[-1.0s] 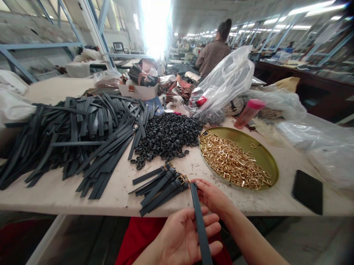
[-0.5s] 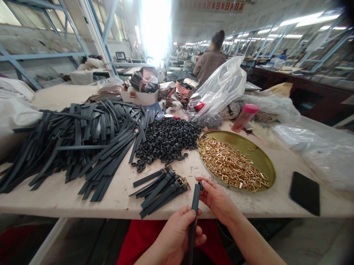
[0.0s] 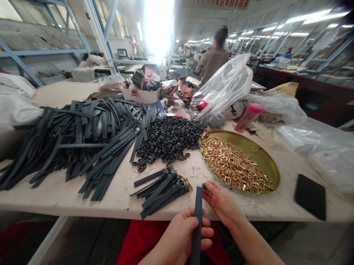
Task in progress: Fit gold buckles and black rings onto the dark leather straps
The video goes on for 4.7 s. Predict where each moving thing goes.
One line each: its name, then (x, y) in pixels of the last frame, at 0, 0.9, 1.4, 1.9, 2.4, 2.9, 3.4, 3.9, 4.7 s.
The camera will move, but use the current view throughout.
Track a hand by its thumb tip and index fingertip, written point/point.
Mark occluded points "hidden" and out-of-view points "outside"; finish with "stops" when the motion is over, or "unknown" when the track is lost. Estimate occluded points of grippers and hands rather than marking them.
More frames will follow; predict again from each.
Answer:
dark leather strap: (197, 225) (196, 213) (193, 194) (191, 178) (183, 194) (184, 202) (186, 201) (190, 205) (189, 208)
black ring: (204, 186) (203, 206) hidden hidden hidden hidden hidden hidden hidden
gold buckle: hidden hidden hidden (206, 159) (193, 199) (195, 207) (194, 195) (193, 197) (185, 211)
left hand: (204, 223)/(204, 215) (195, 219)/(196, 232) unknown
right hand: (205, 183)/(206, 184) (204, 208)/(201, 202) (207, 172)/(206, 171) (207, 159)/(209, 164) (190, 212)/(184, 186) (191, 216)/(185, 192) (198, 196)/(197, 190) (198, 196)/(191, 196) (190, 210)/(187, 210)

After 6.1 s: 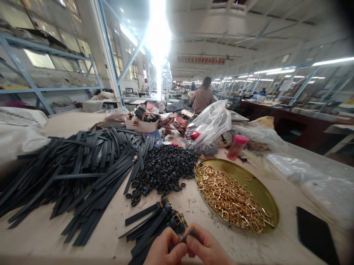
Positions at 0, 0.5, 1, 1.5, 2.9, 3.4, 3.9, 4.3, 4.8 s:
dark leather strap: (184, 239) (173, 204) (176, 238) (173, 260) outside outside outside (157, 231) (152, 227)
gold buckle: (182, 239) (181, 242) (179, 246) (178, 249) hidden hidden hidden hidden hidden
black ring: hidden (182, 186) (182, 233) (185, 252) outside hidden hidden hidden hidden
left hand: (188, 243)/(180, 245) (175, 208)/(174, 218) (183, 239)/(183, 247) (180, 254)/(180, 244) outside unknown
right hand: (188, 232)/(188, 244) (182, 186)/(183, 190) (186, 231)/(183, 228) (190, 241)/(185, 248) outside unknown

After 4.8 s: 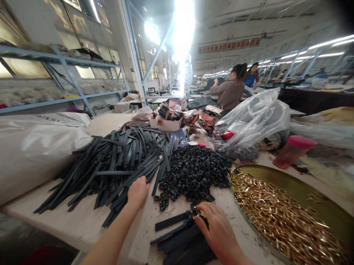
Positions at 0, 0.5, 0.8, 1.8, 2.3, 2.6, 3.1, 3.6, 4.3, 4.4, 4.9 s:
dark leather strap: (187, 243) hidden hidden outside outside outside outside outside outside hidden hidden
dark leather strap: (128, 193) (194, 242) (207, 255) outside outside outside (224, 258) outside outside outside (213, 236)
black ring: hidden (212, 197) (220, 198) outside hidden hidden hidden hidden hidden hidden hidden
gold buckle: hidden hidden hidden hidden hidden (245, 198) (236, 248) outside outside outside (222, 263)
left hand: (149, 183)/(147, 183) (196, 257)/(203, 229) outside/(217, 247) outside unknown
right hand: (198, 216)/(198, 210) (216, 198)/(212, 198) (221, 202)/(221, 205) outside (253, 201)/(249, 198) (244, 197)/(246, 199) (242, 251)/(237, 241) outside outside outside (214, 202)/(211, 202)

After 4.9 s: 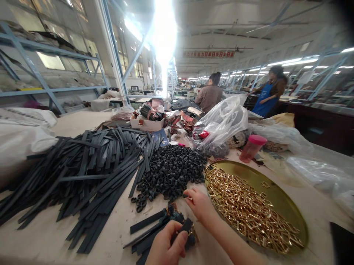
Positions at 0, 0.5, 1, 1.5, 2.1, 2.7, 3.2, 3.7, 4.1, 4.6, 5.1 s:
dark leather strap: (184, 229) (183, 243) outside outside outside outside outside (182, 254) (163, 245) (161, 254) (161, 254)
gold buckle: (190, 254) (186, 233) (187, 250) outside (205, 260) outside outside (196, 253) (192, 243) (188, 232) hidden
black ring: (185, 195) (193, 233) (195, 260) outside outside outside hidden hidden hidden hidden hidden
dark leather strap: hidden hidden hidden hidden hidden hidden hidden hidden (102, 202) (115, 219) (162, 250)
left hand: (187, 232)/(186, 239) (188, 239)/(187, 250) outside outside/(185, 261) outside outside outside (187, 260)/outside (127, 187)/(123, 184) (129, 208)/(133, 203) (169, 250)/(173, 237)
right hand: (188, 197)/(186, 198) (192, 231)/(193, 237) (197, 263)/(194, 263) outside (196, 256)/(204, 263) outside outside (186, 248)/(181, 247) (180, 222)/(183, 208) (193, 225)/(191, 210) (187, 195)/(185, 197)

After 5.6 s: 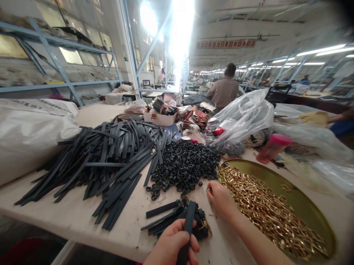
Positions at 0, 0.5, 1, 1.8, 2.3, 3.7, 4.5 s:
dark leather strap: (186, 233) (208, 236) (213, 244) (211, 225) (205, 238) (212, 255) outside
black ring: (210, 190) (217, 223) (215, 243) hidden hidden hidden hidden
gold buckle: hidden hidden hidden (230, 187) (218, 248) (206, 258) outside
left hand: (192, 236)/(195, 227) (211, 244)/(211, 252) (214, 251)/(214, 253) (216, 228)/(212, 237) (212, 242)/(207, 251) (214, 262)/outside outside
right hand: (209, 189)/(206, 189) (222, 224)/(221, 227) (216, 256)/(210, 247) (231, 191)/(229, 195) (214, 252)/(211, 241) (218, 255)/(210, 257) outside

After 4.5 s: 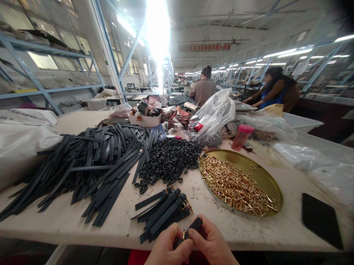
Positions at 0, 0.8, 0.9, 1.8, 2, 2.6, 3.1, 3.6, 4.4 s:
dark leather strap: (191, 230) (179, 199) (177, 197) (176, 228) (175, 232) (177, 232) (180, 236) (184, 236) (187, 242)
black ring: hidden hidden hidden hidden (171, 235) (173, 233) (184, 234) (187, 235) (187, 242)
gold buckle: (184, 234) (178, 201) (177, 199) (178, 220) (179, 226) (185, 226) (199, 221) (197, 224) (199, 231)
black ring: hidden (179, 177) (179, 177) (182, 223) (184, 224) (186, 228) (193, 226) (193, 230) (193, 236)
left hand: (193, 240)/(184, 245) (181, 201)/(180, 201) (179, 198)/(181, 204) (181, 229)/(181, 240) (178, 234)/(182, 222) (183, 230)/(177, 230) (188, 242)/(190, 233) (194, 242)/(193, 236) (189, 248)/(188, 262)
right hand: (188, 229)/(192, 235) (185, 184)/(184, 195) (184, 180)/(181, 182) (184, 223)/(184, 221) (185, 221)/(185, 222) (188, 229)/(183, 232) (191, 222)/(193, 219) (189, 222)/(188, 227) (194, 230)/(190, 234)

